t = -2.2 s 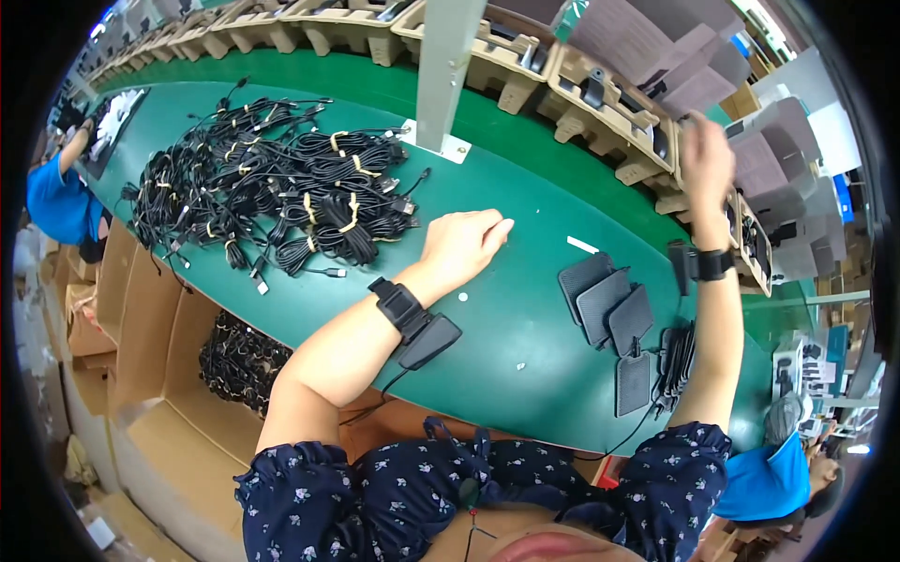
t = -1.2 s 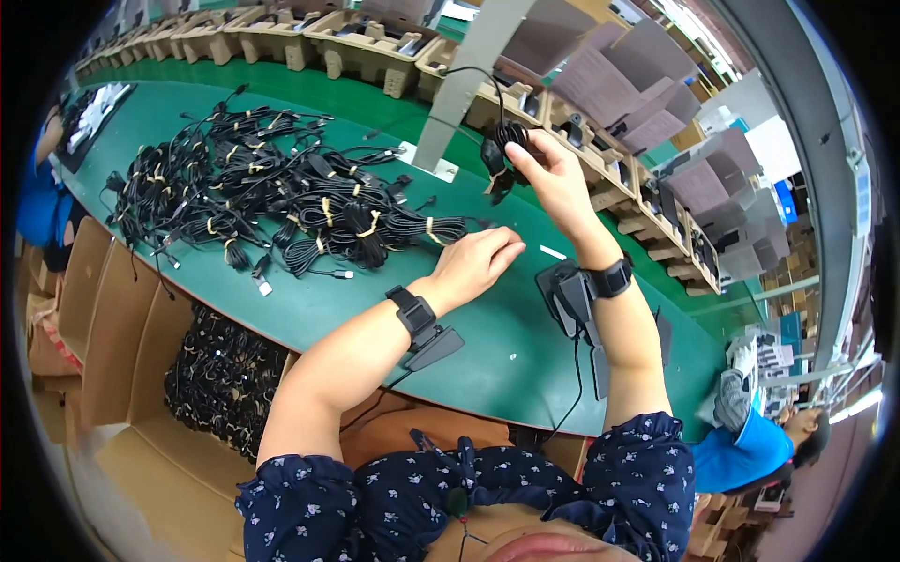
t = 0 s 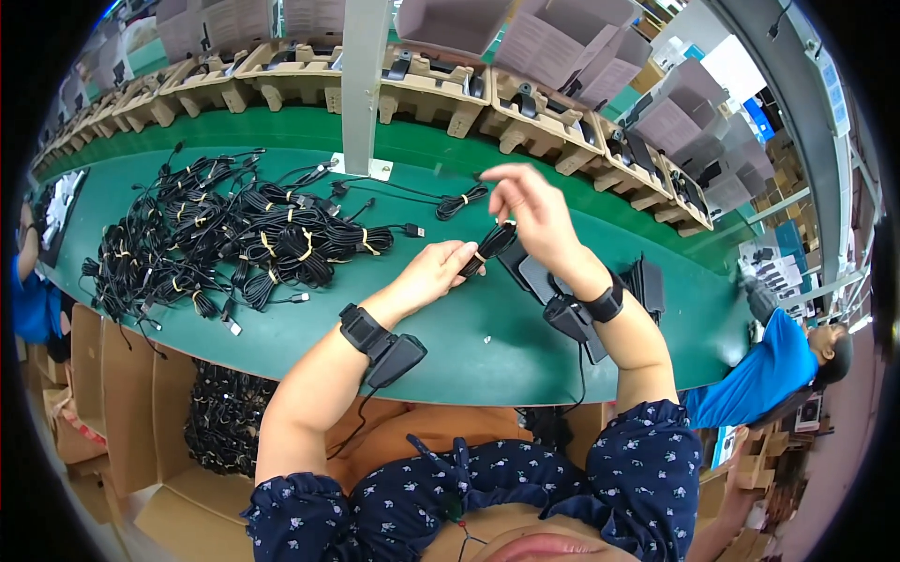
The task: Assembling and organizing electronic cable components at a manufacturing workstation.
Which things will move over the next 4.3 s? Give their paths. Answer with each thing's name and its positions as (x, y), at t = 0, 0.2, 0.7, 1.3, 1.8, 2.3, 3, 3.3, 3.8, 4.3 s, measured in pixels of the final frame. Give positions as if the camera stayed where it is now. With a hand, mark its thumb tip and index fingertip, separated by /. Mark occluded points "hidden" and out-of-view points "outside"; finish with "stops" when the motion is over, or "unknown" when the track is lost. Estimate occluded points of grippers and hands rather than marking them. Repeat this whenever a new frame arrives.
coiled black USB cable: (489, 246) (469, 264) (603, 137) hidden hidden hidden hidden hidden hidden hidden
coiled black USB cable: (458, 202) (458, 202) (458, 202) (458, 202) (458, 202) (458, 202) (446, 222) (445, 238) stops
dark gray rectangular pad: (571, 273) (571, 273) (571, 273) (571, 273) (571, 273) (571, 273) (565, 263) (567, 229) (622, 117) (602, 122)
left hand: (476, 242)/(482, 265) (472, 241)/(483, 264) (437, 220)/(437, 179) (431, 233)/(438, 199) (428, 230)/(438, 197) unknown
right hand: (507, 188)/(492, 180) (480, 258)/(470, 239) (616, 144)/(621, 145) (622, 135)/(633, 141) (607, 128)/(623, 130) (617, 139)/(624, 139) (569, 270)/(580, 222) (579, 213)/(584, 203) (634, 99)/(633, 94) (604, 108)/(604, 101)

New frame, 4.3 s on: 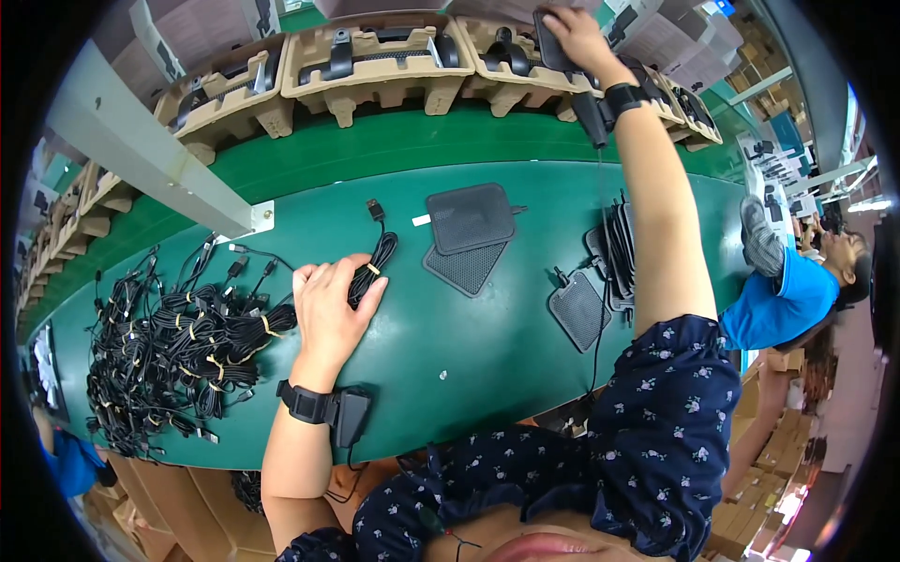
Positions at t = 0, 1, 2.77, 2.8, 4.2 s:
coiled black USB cable: (373, 268) (395, 209) hidden hidden hidden
coiled black USB cable: (267, 325) (267, 325) (267, 325) (267, 325) (302, 309)
dark gray rectangular pad: (557, 41) (589, 61) stops
dark gray rectangular pad: (470, 218) (470, 218) (470, 218) (470, 218) (487, 136)
left hand: (386, 280)/(370, 262) (360, 253)/(360, 227) (372, 276)/(369, 258) (372, 276)/(369, 258) (304, 321)/(301, 281)
right hand: (556, 21)/(555, 12) (380, 203)/(369, 182) (530, 33)/(549, 33) (530, 34)/(547, 35) (495, 121)/(506, 112)

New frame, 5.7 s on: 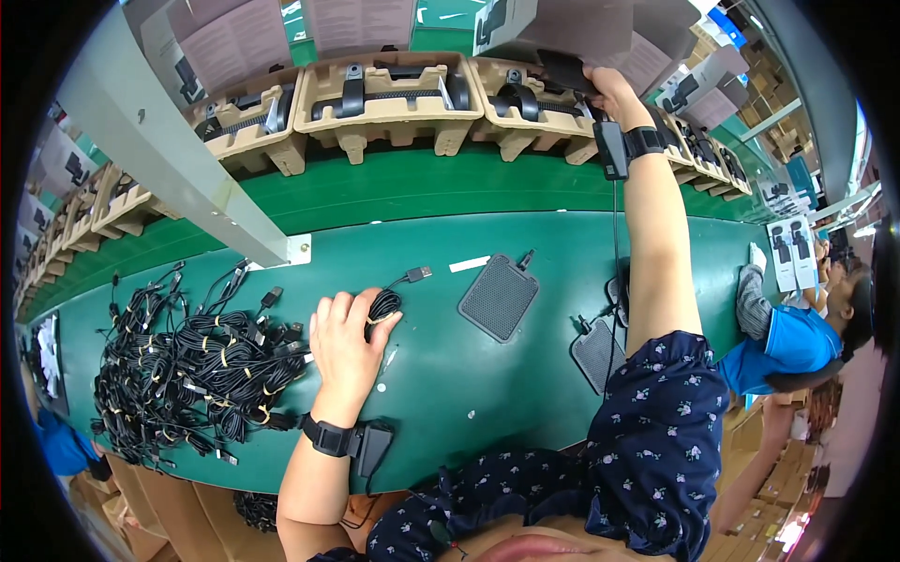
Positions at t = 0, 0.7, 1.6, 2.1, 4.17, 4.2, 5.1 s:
coiled black USB cable: (381, 306) (384, 305) (391, 256) (407, 348) hidden hidden hidden
dark gray rectangular pad: (567, 72) (577, 92) (557, 141) (557, 141) hidden hidden hidden
dark gray rectangular pad: (498, 296) (498, 296) (498, 296) (498, 296) (498, 296) (498, 296) (463, 268)
left hand: (397, 318)/(378, 295) (397, 317)/(377, 290) (338, 284)/(359, 267) (414, 315)/(434, 329) (387, 310)/(392, 302) (385, 308)/(390, 300) (382, 297)/(391, 291)
right hand: (585, 67)/(586, 74) (592, 80)/(600, 89) (414, 287)/(419, 255) (425, 362)/(372, 326) (555, 81)/(566, 78) (555, 83)/(564, 80) (485, 274)/(469, 257)

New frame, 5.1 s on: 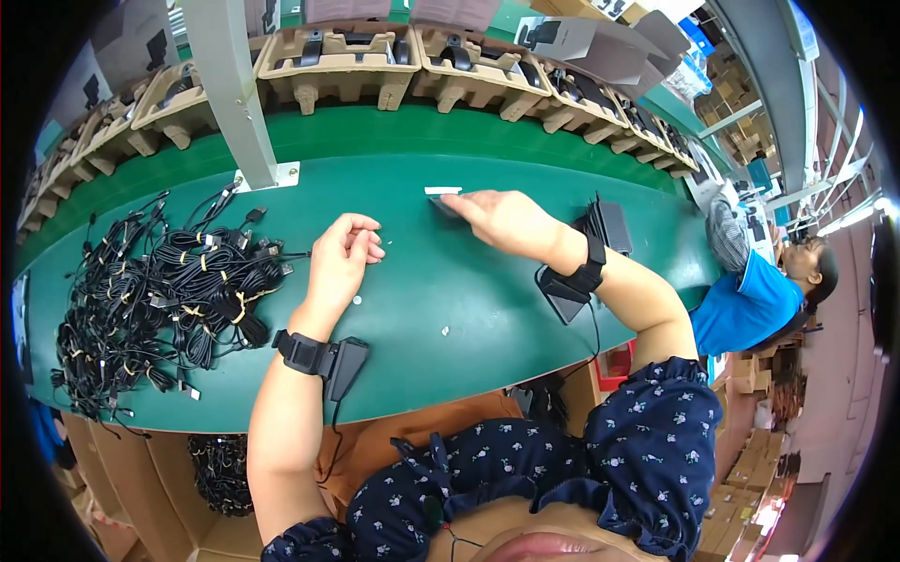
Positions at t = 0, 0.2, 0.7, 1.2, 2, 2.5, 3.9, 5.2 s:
coiled black USB cable: hidden hidden hidden hidden (275, 232) (422, 162) (407, 214) hidden
dark gray rectangular pad: (449, 207) (474, 114) (508, 59) (518, 62) stops
left hand: (367, 233)/(376, 228) (367, 234)/(376, 231) (371, 237)/(379, 234) (376, 221)/(378, 214) (419, 235)/(424, 223) (379, 217)/(360, 179) (384, 226)/(379, 228) (360, 216)/(360, 212)
right hand: (468, 217)/(454, 199) (495, 114)/(503, 100) (521, 52)/(533, 52) (344, 153)/(329, 141) (301, 236)/(285, 222) (435, 163)/(423, 154) (424, 222)/(401, 187) (493, 50)/(508, 55)

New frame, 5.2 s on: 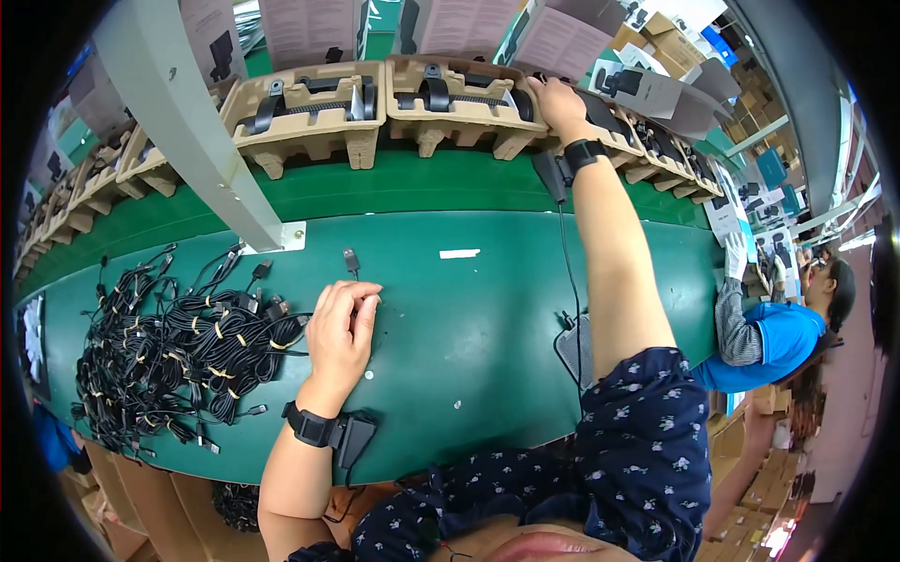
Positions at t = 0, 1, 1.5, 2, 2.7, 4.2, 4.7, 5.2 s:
coiled black USB cable: hidden hidden (365, 298) (415, 320) (410, 311) (494, 220) (412, 339) (477, 168)
dark gray rectangular pad: (575, 351) (575, 351) (577, 345) (522, 354) (552, 195) (545, 129) stops
left hand: (376, 297)/(376, 291) (362, 292)/(361, 279) (362, 328)/(353, 291) (412, 332)/(411, 306) (408, 323)/(406, 298) (383, 292)/(386, 275) (409, 302)/(431, 315) (402, 293)/(406, 295)
right hand: (533, 81)/(549, 86) (577, 124)/(584, 104) (580, 381)/(601, 326) (531, 388)/(525, 333) (591, 182)/(585, 169) (498, 245)/(494, 225) (411, 356)/(372, 323) (501, 197)/(492, 162)

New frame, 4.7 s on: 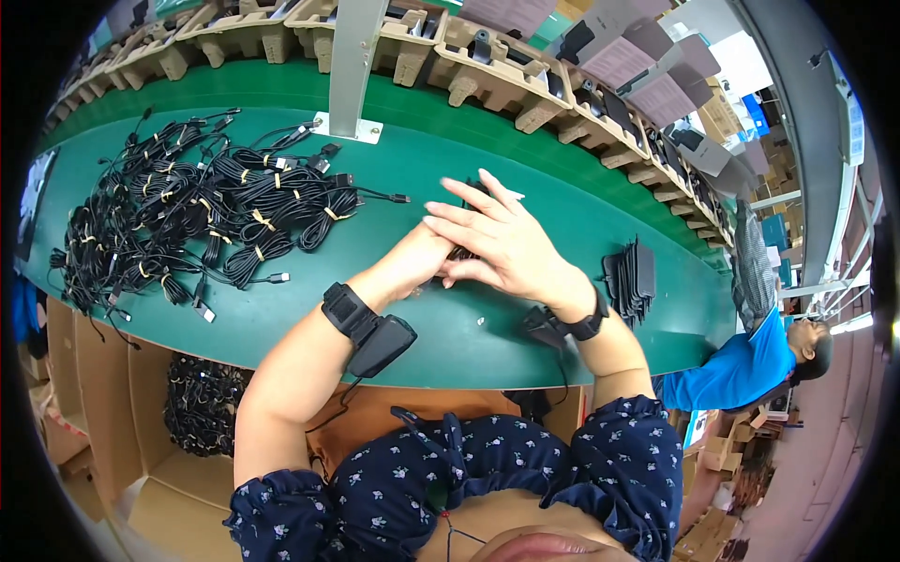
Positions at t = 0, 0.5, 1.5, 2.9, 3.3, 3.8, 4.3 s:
coiled black USB cable: (463, 249) (556, 128) hidden hidden hidden hidden hidden
coiled black USB cable: hidden hidden hidden (323, 203) (509, 178) (484, 226) (463, 224)
stack of dark gray pads: (630, 281) (630, 281) (630, 281) (630, 281) (630, 281) (630, 281) (608, 263)
dark gray rectangular pad: hidden hidden hidden hidden hidden (663, 267) (630, 246)
left hand: (466, 218)/(478, 239) (461, 210)/(459, 216) (457, 216)/(461, 223) (471, 225)/(476, 231) (459, 211)/(452, 173) (473, 225)/(491, 235) (451, 218)/(463, 224)
right hand: (460, 262)/(442, 214) (568, 156)/(569, 127) (589, 95)/(597, 94) (329, 227)/(337, 204) (513, 192)/(513, 179) (486, 234)/(502, 223) (617, 244)/(643, 241)

